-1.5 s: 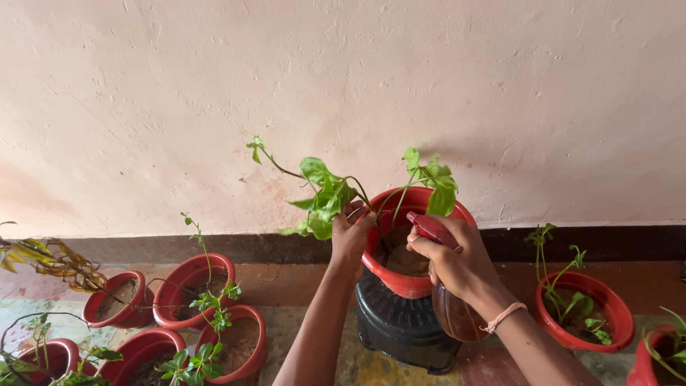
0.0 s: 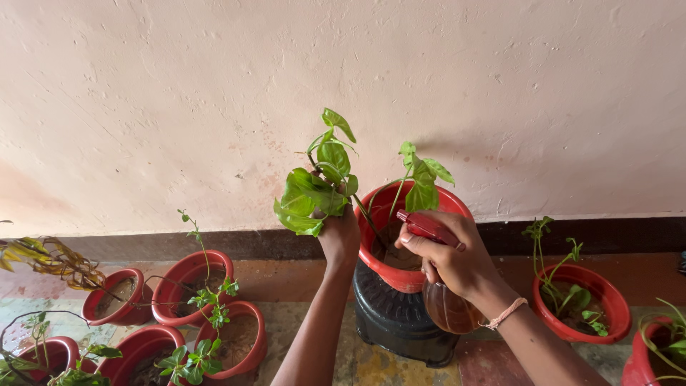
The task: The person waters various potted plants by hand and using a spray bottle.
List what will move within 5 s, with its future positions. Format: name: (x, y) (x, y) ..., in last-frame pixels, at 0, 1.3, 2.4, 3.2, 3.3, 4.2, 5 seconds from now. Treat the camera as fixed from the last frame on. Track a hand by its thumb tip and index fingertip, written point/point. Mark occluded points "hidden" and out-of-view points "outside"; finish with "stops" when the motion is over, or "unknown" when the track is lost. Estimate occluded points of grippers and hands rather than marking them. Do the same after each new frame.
broad-leafed green plant vine: (319, 184) (316, 183) (328, 194) (332, 194) stops
left hand: (345, 197)/(337, 194) (347, 187)/(335, 187) (329, 188)/(305, 157) (334, 200)/(313, 155) (334, 206)/(314, 156) (336, 205)/(313, 157) (345, 188)/(307, 160)
right hand: (407, 237)/(405, 244) (403, 243)/(399, 248) (401, 245)/(400, 255) (401, 249)/(398, 258) (402, 249)/(401, 260) (398, 257)/(399, 267) (401, 246)/(398, 253)

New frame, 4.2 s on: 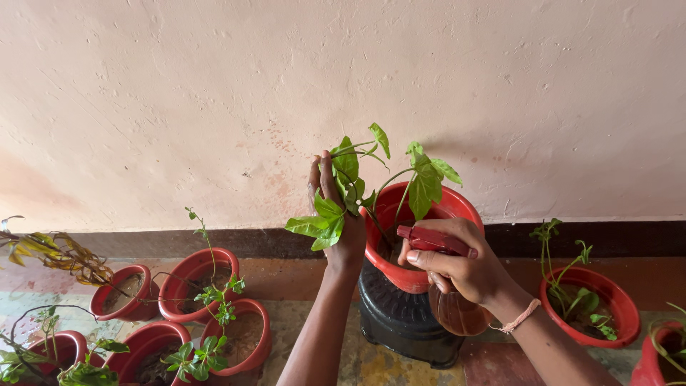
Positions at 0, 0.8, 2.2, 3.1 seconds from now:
brown spray bottle with red trigger head: (452, 283) (454, 277) (457, 267) (452, 270)
left hand: (346, 203)/(324, 154) (354, 186)/(317, 158) stops
right hand: (410, 256)/(409, 266) (412, 245)/(409, 251) (432, 228)/(427, 232) (426, 242)/(415, 238)

